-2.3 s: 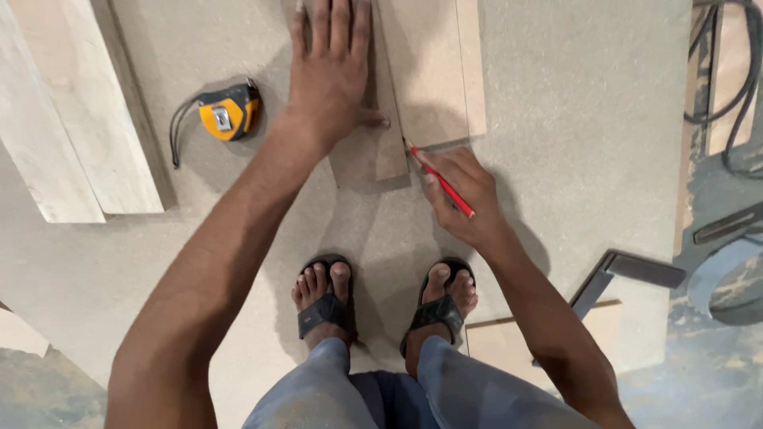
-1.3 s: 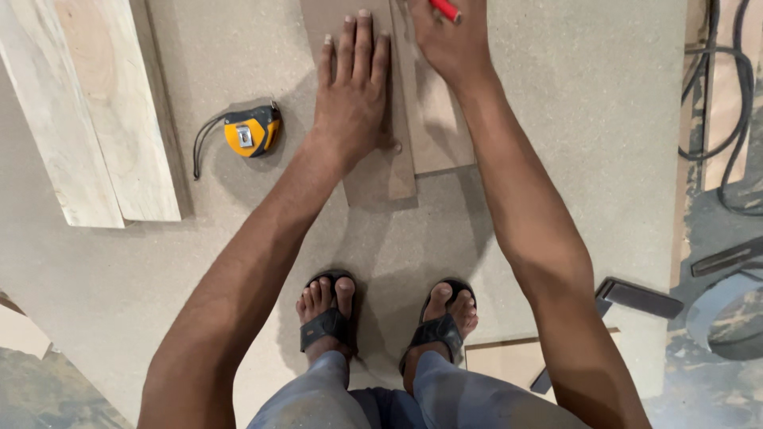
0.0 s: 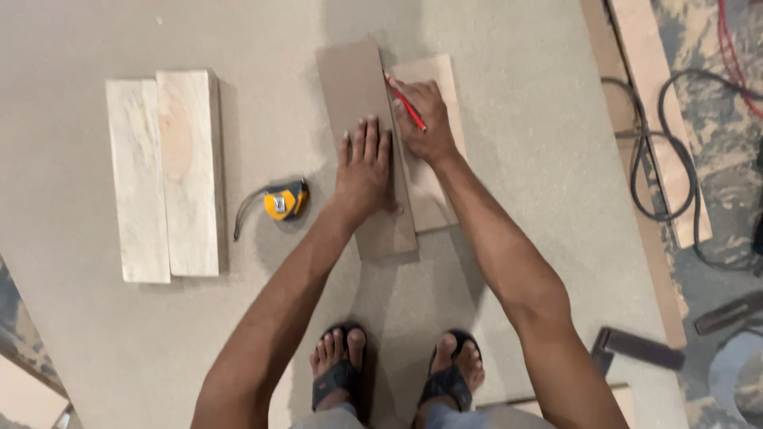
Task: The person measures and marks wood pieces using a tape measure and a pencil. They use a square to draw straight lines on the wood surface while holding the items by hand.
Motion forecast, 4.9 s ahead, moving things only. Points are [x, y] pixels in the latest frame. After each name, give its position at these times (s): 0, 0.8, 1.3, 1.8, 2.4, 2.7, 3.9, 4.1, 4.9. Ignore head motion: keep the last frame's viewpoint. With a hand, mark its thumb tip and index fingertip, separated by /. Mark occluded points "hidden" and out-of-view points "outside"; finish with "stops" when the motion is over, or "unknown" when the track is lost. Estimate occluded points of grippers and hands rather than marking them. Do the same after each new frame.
red pencil: [407, 104] [471, 244] [443, 243] [579, 245] [494, 213] [552, 202] [522, 221] [516, 214] [498, 164]
narrow brown MDF strip: [367, 148] [367, 148] [375, 175] [520, 164] [580, 173] stops
wide MDF panel with pencil line: [417, 149] [417, 149] [417, 149] [417, 149] [421, 160] [437, 149] [410, 180] [421, 169] [420, 161]
left hand: [396, 212]/[383, 129] [417, 191]/[374, 128] [404, 196]/[353, 159] [411, 205]/[399, 170] [416, 247]/[392, 216] [429, 235]/[389, 192] [351, 135]/[351, 123] unknown
right hand: [397, 103]/[392, 82] [456, 242]/[449, 227] [418, 250]/[429, 221] [545, 233]/[557, 211] [482, 222]/[492, 201] [520, 192]/[525, 181] [506, 201]/[502, 190] [499, 196]/[496, 184] [477, 149]/[474, 141]

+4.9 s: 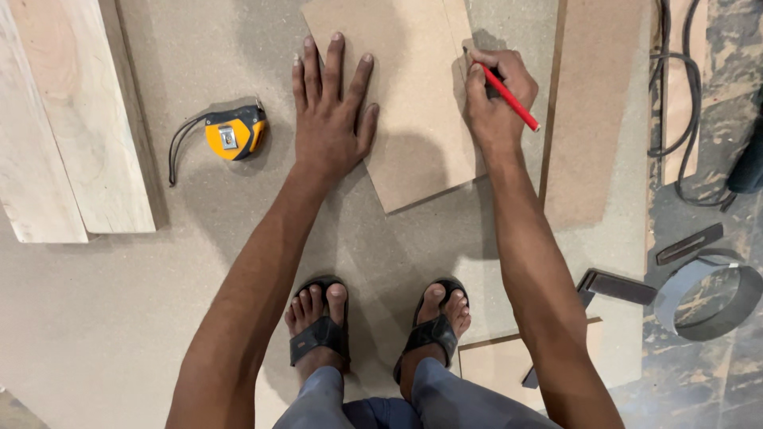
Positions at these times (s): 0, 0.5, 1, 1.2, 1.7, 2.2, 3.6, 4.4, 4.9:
red pencil: [503, 91] [524, 151] [490, 21] [488, 11] [487, 15] [500, 30] [401, 184] [424, 190] [413, 138]
wide MDF panel with pencil line: [403, 86] [403, 86] [403, 86] [403, 86] [403, 86] [403, 86] [383, 96] [372, 92] [365, 34]
left hand: [373, 107]/[369, 58] [377, 101]/[370, 52] [426, 90]/[423, 45] [425, 87]/[421, 43] [424, 85]/[419, 42] [420, 90]/[416, 47] [358, 184]/[353, 147] [350, 192]/[345, 149] [347, 189]/[343, 145]
right hand: [479, 67]/[475, 56] [500, 126]/[497, 117] outside outside outside outside [375, 200]/[388, 149] [414, 182]/[412, 154] [407, 129]/[404, 100]

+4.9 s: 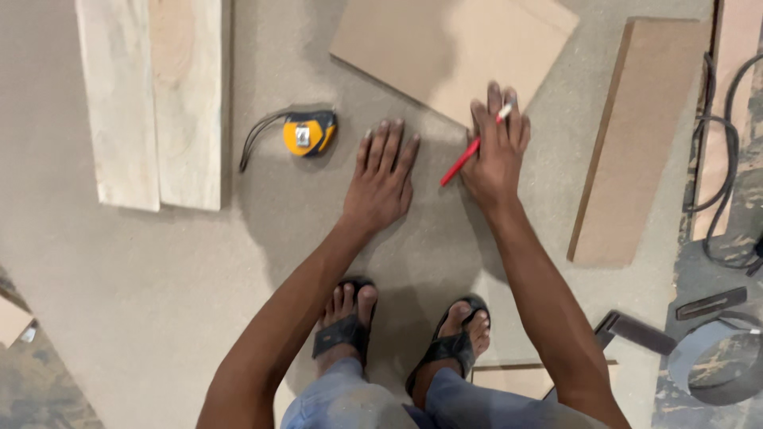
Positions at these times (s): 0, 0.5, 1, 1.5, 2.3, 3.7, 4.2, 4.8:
red pencil: [476, 144] [509, 259] [538, 358] outside [565, 337] [667, 428] [623, 339] [588, 360]
dark metal try square: [606, 334] [606, 334] [606, 334] [606, 334] [583, 343] [663, 367] stops
plain rectangular MDF panel: [539, 393] [539, 393] [539, 393] [539, 393] [539, 393] [611, 386] [550, 308] [504, 263]
left hand: [405, 179]/[412, 137] [399, 165]/[409, 123] [407, 187]/[418, 146] [407, 178]/[408, 139] [499, 319]/[525, 309] [522, 323]/[528, 311] [479, 288]/[485, 258] [459, 215]/[462, 190]

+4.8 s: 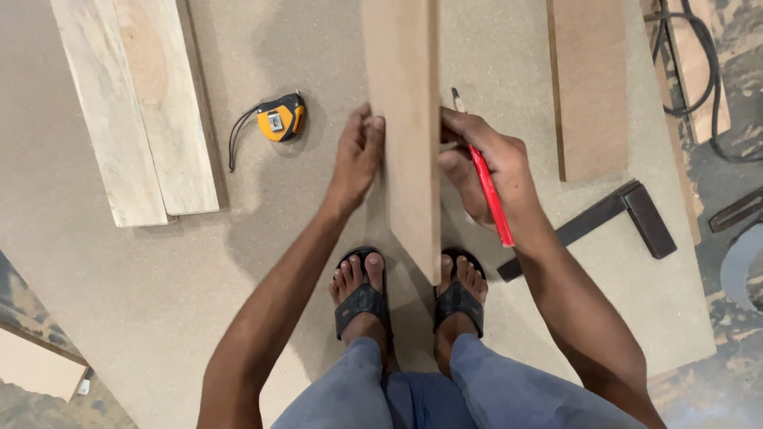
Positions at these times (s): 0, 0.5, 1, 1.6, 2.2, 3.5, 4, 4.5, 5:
red pencil: [483, 169] [480, 128] [478, 125] [504, 138] [492, 130] [503, 138] [497, 125] [472, 153] [610, 342]
plain rectangular MDF panel: [405, 125] [432, 106] [431, 105] [446, 114] [439, 117] [485, 68] [477, 66] [469, 57] [559, 284]
left hand: [379, 119]/[382, 104] [404, 134]/[429, 141] [403, 136]/[427, 141] [410, 140]/[428, 148] [407, 140]/[427, 144] [520, 102]/outside [512, 80]/outside [479, 99]/[467, 42] [635, 334]/[614, 305]
right hand: [437, 154]/[437, 118] [454, 92]/[438, 73] [457, 95]/[438, 67] [481, 127]/[461, 76] [462, 115]/[454, 73] [466, 110]/[447, 127] [459, 99]/[440, 116] [455, 130]/[437, 129] [596, 301]/[640, 289]

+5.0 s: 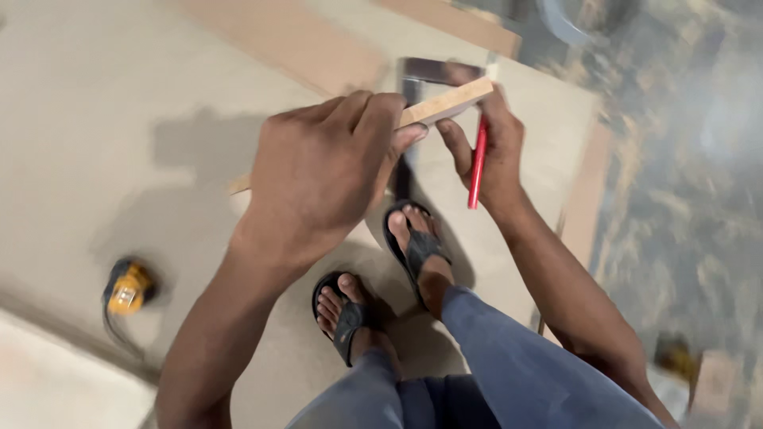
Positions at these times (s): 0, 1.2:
red pencil: [482, 141] [564, 182]
plain rectangular MDF panel: [370, 137] [533, 68]
left hand: [422, 128]/[383, 120] [535, 27]/outside
right hand: [441, 117]/[465, 71] [549, 159]/[575, 146]

